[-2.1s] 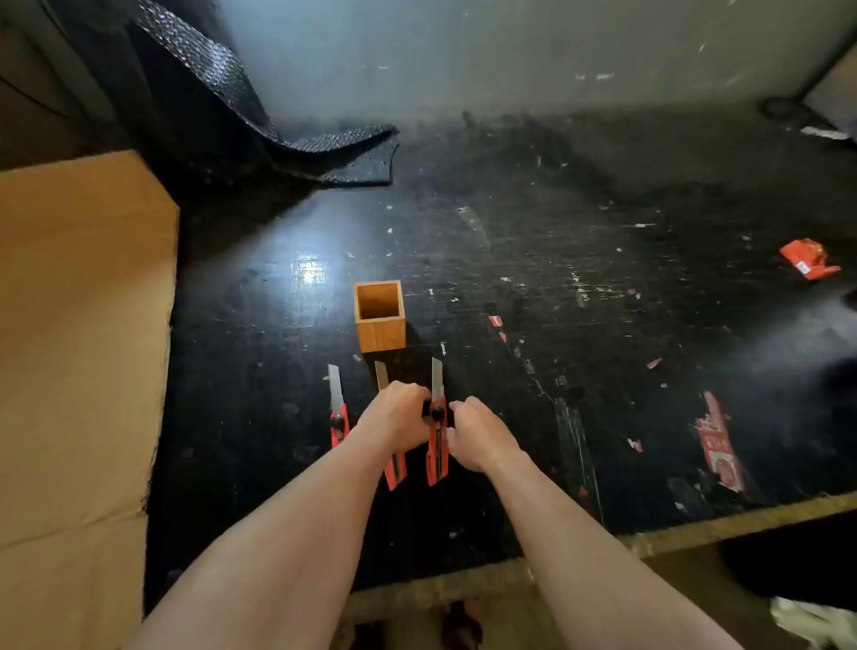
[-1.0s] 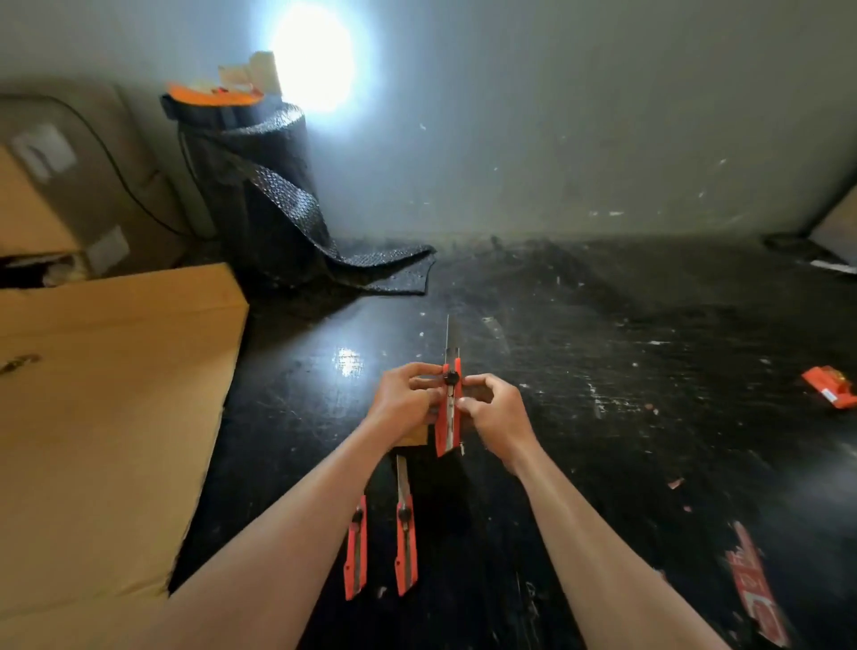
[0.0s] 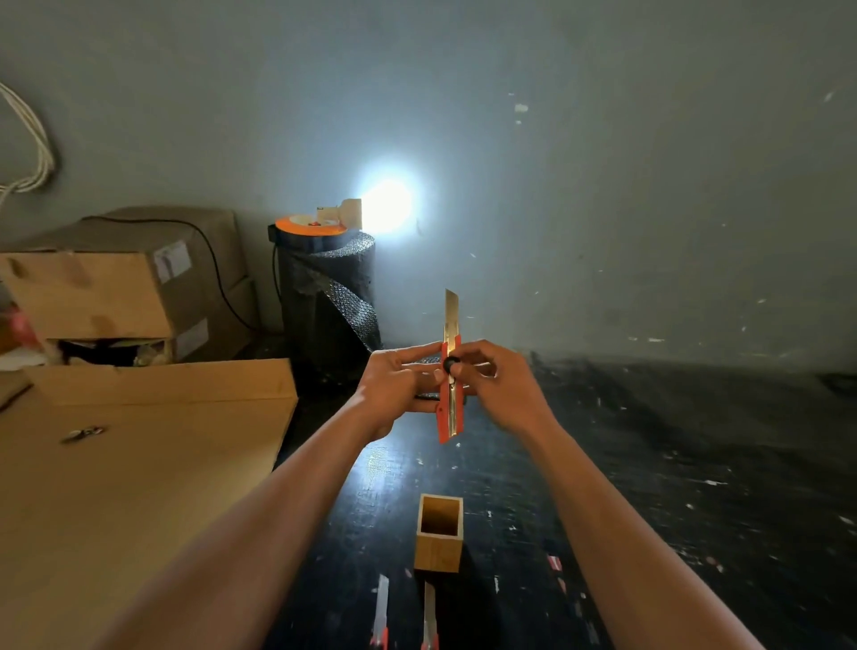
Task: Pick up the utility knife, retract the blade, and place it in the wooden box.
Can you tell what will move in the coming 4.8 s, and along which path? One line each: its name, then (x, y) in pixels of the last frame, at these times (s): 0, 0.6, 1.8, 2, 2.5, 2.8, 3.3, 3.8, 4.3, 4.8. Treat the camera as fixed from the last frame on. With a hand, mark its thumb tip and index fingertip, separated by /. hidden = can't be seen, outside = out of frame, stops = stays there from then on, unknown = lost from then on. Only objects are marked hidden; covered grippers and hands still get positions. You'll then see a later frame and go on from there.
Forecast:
red utility knife: (450, 371) (458, 370) (454, 370) (456, 371) (458, 372) (455, 375) (451, 424) (446, 483) (446, 494) (452, 498)
left hand: (438, 379)/(450, 349) (444, 385)/(452, 343) (447, 377)/(449, 340) (448, 375)/(449, 339) (451, 372)/(452, 339) (448, 378)/(447, 344) (438, 428)/(435, 401) (444, 536)/(421, 477) (442, 531)/(422, 482) (442, 528)/(412, 478)
right hand: (454, 359)/(450, 354) (466, 365)/(454, 356) (449, 403)/(454, 382) (450, 404)/(458, 391) (450, 407)/(451, 386) (450, 414)/(451, 398) (450, 411)/(453, 400) (450, 473)/(447, 466) (456, 484)/(446, 479) (462, 488)/(464, 468)

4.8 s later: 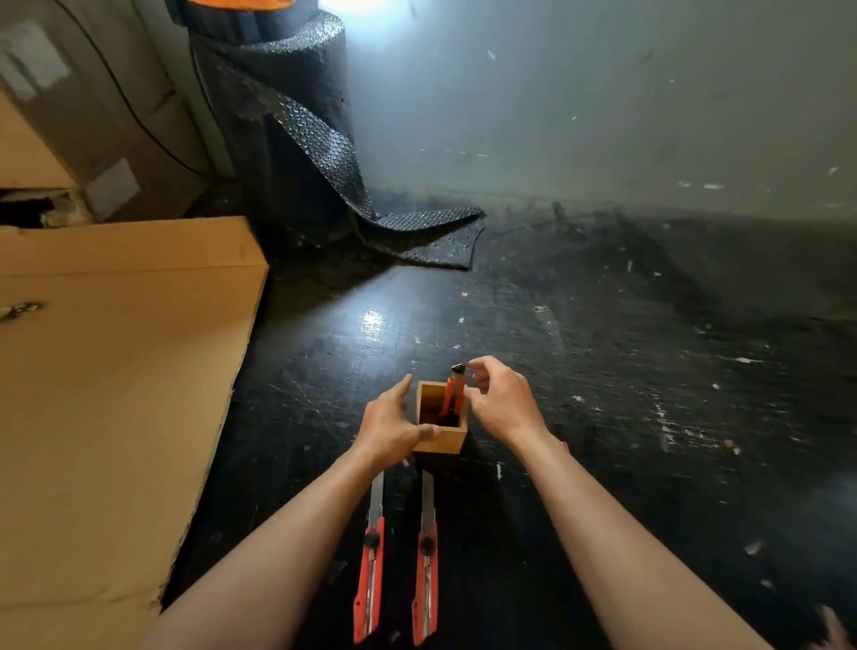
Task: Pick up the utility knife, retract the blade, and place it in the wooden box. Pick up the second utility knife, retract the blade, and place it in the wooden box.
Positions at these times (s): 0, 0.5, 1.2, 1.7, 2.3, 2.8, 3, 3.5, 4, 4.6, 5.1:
red utility knife: (426, 558) (426, 558) (442, 582) (448, 445) (460, 303) (455, 307) (445, 300) (452, 298) (458, 294) (456, 294) (450, 292)
left hand: (442, 430)/(407, 372) (421, 521)/(418, 484) (437, 569)/(437, 540) (431, 446)/(437, 404) (436, 339)/(448, 282) (440, 318)/(444, 264) (434, 309)/(436, 257) (435, 309)/(438, 252) stops
right hand: (466, 387)/(470, 363) (452, 506)/(455, 477) (445, 572)/(444, 548) (462, 440)/(456, 420) (476, 284)/(462, 243) (459, 317)/(453, 291) (447, 340)/(445, 314) (442, 342)/(451, 305) (442, 339)/(449, 313) (445, 341)/(454, 320) (452, 340)/(445, 314)

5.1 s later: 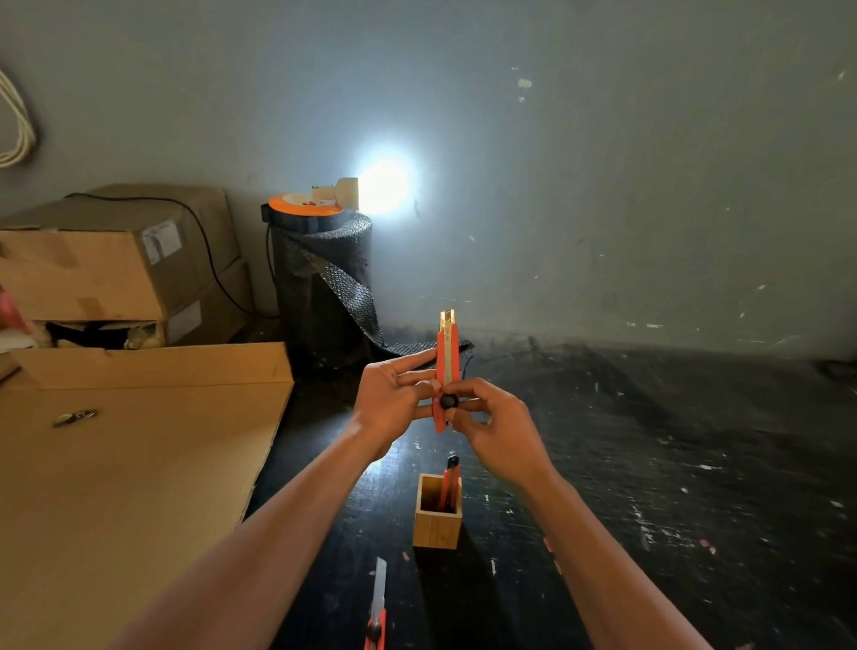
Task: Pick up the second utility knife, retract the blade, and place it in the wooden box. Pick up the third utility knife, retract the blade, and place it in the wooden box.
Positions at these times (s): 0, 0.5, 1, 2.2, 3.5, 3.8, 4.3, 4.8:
red utility knife: (446, 370) (442, 379) (449, 420) (429, 481) stops
red utility knife: (376, 618) (376, 618) (376, 618) (376, 618) (370, 632) (386, 543) (428, 410) (447, 362)
left hand: (436, 388)/(439, 351) (434, 397)/(433, 365) (433, 429)/(431, 407) (427, 508)/(422, 476) outside/(372, 628) (382, 571)/(392, 541) (418, 444)/(423, 406) (435, 397)/(440, 360)
right hand: (448, 409)/(443, 390) (441, 410)/(446, 389) (454, 400)/(454, 385) (438, 477)/(434, 468) outside/(379, 647) (392, 573)/(396, 555) (438, 443)/(438, 427) (451, 355)/(443, 344)

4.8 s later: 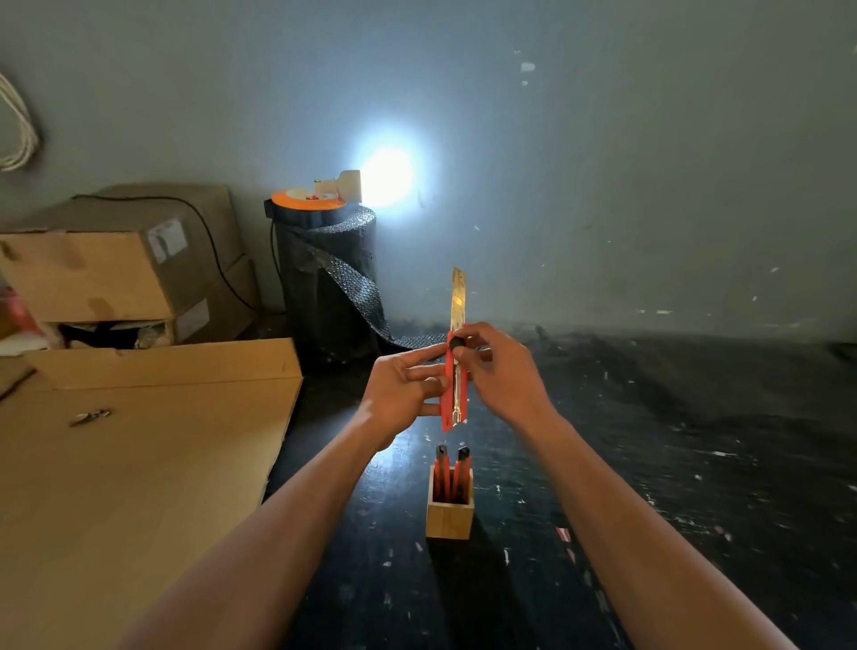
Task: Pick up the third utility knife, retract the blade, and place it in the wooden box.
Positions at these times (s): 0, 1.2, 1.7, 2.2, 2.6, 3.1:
red utility knife: (457, 354) (457, 356) (460, 357) (457, 356) (460, 370) (465, 423)
left hand: (445, 389)/(449, 352) (447, 372)/(449, 336) (452, 371)/(455, 335) (448, 373)/(450, 336) (451, 388)/(454, 350) (438, 444)/(429, 416)
right hand: (460, 347)/(452, 336) (450, 392)/(458, 377) (456, 397)/(453, 373) (456, 398)/(456, 382) (454, 388)/(465, 370) (471, 414)/(471, 406)

